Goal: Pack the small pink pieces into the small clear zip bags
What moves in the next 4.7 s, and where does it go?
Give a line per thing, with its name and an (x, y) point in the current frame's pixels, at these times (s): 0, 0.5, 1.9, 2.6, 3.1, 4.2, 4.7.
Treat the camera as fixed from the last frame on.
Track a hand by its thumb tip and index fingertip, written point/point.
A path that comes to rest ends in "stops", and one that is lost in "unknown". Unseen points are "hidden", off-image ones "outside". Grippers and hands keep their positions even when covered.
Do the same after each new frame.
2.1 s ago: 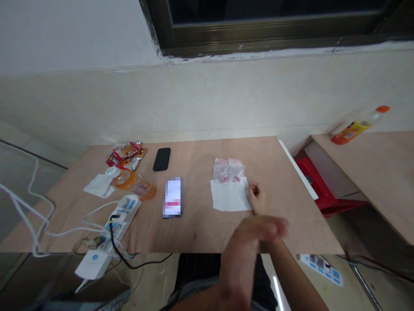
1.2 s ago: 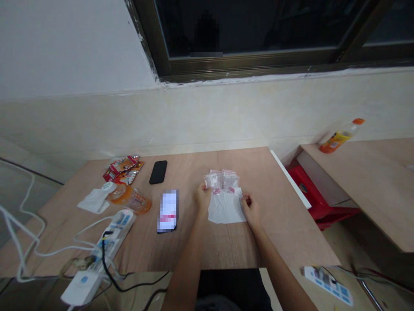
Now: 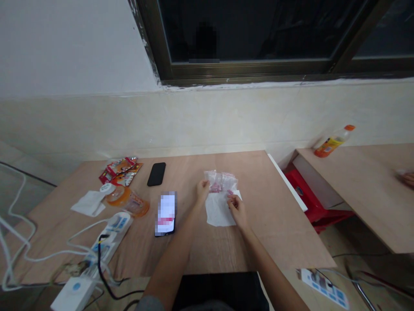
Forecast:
small clear zip bag: (218, 184) (216, 184) (219, 198) (221, 201) (225, 204) (224, 203) (221, 208)
left hand: (211, 180)/(210, 183) (208, 182)/(208, 185) (220, 196)/(219, 203) (219, 201)/(219, 207) (221, 205)/(221, 211) (213, 199)/(216, 196) (215, 202)/(213, 204)
right hand: (228, 201)/(227, 198) (227, 193)/(225, 187) (219, 198)/(220, 204) (223, 200)/(224, 204) (230, 203)/(227, 201) (234, 196)/(226, 198) unknown

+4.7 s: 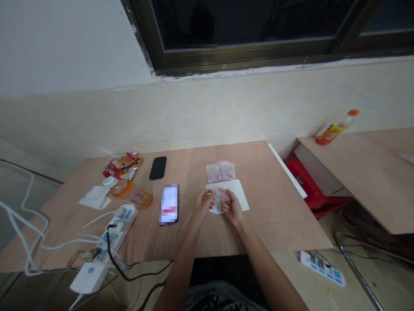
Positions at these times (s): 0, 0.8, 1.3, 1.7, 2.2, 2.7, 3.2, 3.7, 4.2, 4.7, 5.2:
small clear zip bag: (221, 197) (219, 196) (220, 192) (218, 190) (201, 190) (196, 194) (200, 196) (200, 196) hidden hidden hidden
left hand: (215, 192)/(213, 193) (217, 191)/(216, 191) (220, 189)/(219, 189) (213, 188)/(212, 188) (202, 197)/(198, 199) (197, 204)/(190, 201) (194, 205)/(192, 206) (197, 206)/(196, 205) (206, 185)/(205, 184) (210, 175)/(207, 177) (204, 175)/(202, 177)

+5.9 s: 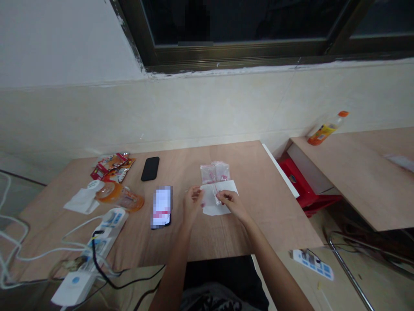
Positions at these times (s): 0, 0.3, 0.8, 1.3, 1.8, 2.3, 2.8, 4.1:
small clear zip bag: (209, 196) (213, 203) (217, 208) (217, 206) (216, 206) (216, 203) (214, 200) (213, 199)
left hand: (204, 190)/(200, 189) (216, 199)/(214, 205) (217, 202)/(216, 211) (216, 203)/(216, 212) (211, 203)/(211, 210) (211, 202)/(212, 209) (213, 200)/(215, 201) (203, 195)/(206, 194)
right hand: (217, 195)/(216, 200) (216, 199)/(216, 203) (214, 207)/(217, 210) (215, 206)/(216, 211) (220, 199)/(221, 203) (218, 200)/(214, 201) (214, 193)/(214, 203) unknown

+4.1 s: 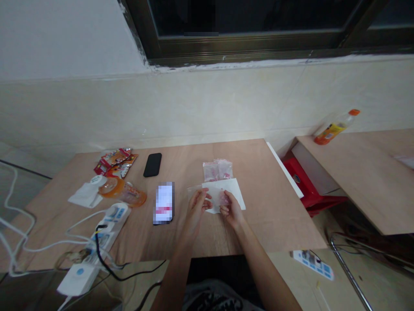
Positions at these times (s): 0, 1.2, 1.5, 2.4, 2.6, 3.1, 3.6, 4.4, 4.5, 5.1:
small clear zip bag: (216, 198) (215, 199) (211, 194) (195, 197) (195, 197) (197, 194) (196, 190) hidden hidden hidden
left hand: (206, 193)/(209, 192) (209, 195)/(208, 189) (204, 193)/(203, 187) (194, 208)/(192, 203) (192, 210)/(192, 206) (203, 203)/(201, 192) (200, 195)/(191, 186) (204, 190)/(198, 180) (204, 190)/(199, 180) unknown

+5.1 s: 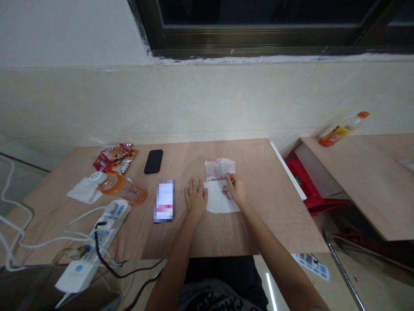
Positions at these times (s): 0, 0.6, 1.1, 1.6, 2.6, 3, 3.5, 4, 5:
small clear zip bag: (212, 170) (212, 170) (212, 170) (212, 170) (212, 168) (216, 178) (212, 183) (213, 193) (217, 198)
right hand: (227, 176)/(226, 183) (226, 182)/(224, 192) (233, 190)/(231, 182) (235, 191)/(233, 184) (237, 187)/(233, 184) (228, 185)/(222, 185) (220, 192)/(219, 198) stops

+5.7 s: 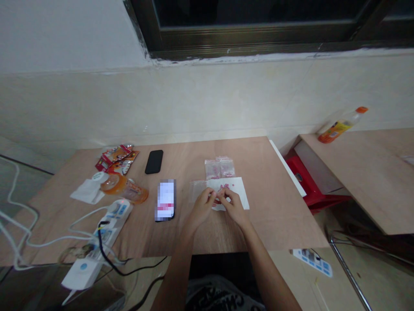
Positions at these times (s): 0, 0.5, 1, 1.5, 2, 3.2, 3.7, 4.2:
small clear zip bag: (218, 197) (220, 199) (220, 199) (219, 196) (209, 189) (214, 193) (213, 194) (209, 195)
left hand: (217, 192)/(217, 197) (220, 194)/(219, 203) (216, 192)/(218, 198) (216, 192)/(219, 193) (213, 194)/(191, 179) (221, 199)/(211, 181) (223, 203)/(215, 182) (216, 203)/(208, 180)
right hand: (218, 194)/(218, 201) (220, 195)/(220, 203) (221, 195)/(224, 200) (223, 192)/(218, 189) (221, 191)/(214, 188) (216, 189)/(213, 192) (215, 192)/(213, 194) unknown

